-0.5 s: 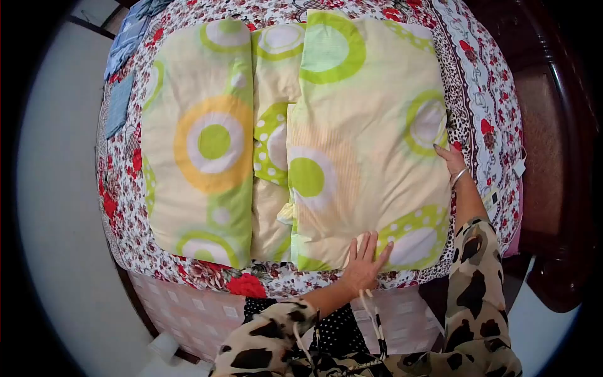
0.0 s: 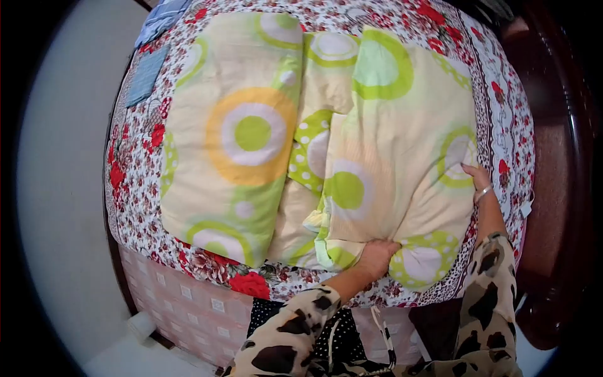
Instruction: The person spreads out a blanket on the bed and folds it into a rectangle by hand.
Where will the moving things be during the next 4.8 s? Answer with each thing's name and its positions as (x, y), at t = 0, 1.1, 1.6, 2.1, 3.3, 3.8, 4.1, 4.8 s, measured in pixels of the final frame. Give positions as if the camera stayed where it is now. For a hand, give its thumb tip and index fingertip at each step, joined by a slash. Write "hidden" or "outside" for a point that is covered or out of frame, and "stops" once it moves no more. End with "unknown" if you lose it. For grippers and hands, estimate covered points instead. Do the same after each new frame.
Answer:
yellow blanket with circle pattern: (318, 151) (156, 151) (183, 141) (211, 141) (201, 121) (184, 112) (194, 125) (174, 127)
left hand: (391, 255)/(398, 244) (158, 218)/(167, 208) (163, 224)/(174, 220) (163, 230)/(172, 236) (173, 180)/(162, 164) (175, 178)/(163, 164) (180, 179)/(168, 165) (145, 154)/(142, 146)
right hand: (464, 162)/(461, 156) (148, 140)/(146, 116) (231, 136)/(238, 108) (267, 251)/(272, 245) (216, 128)/(212, 101) (167, 105)/(156, 86) (212, 52)/(221, 34) (213, 142)/(208, 111)

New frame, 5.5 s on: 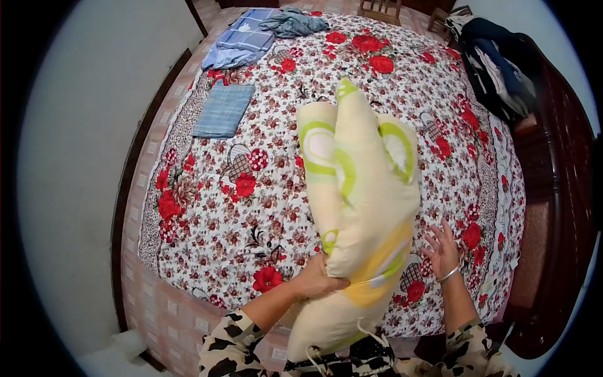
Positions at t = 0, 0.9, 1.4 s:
yellow blanket with circle pattern: (360, 217) (248, 280) (187, 162)
left hand: (349, 280)/(351, 261) (190, 374)/(191, 363) (192, 250)/(193, 251)
right hand: (440, 230)/(440, 219) (289, 193)/(274, 186) (224, 170)/(226, 167)

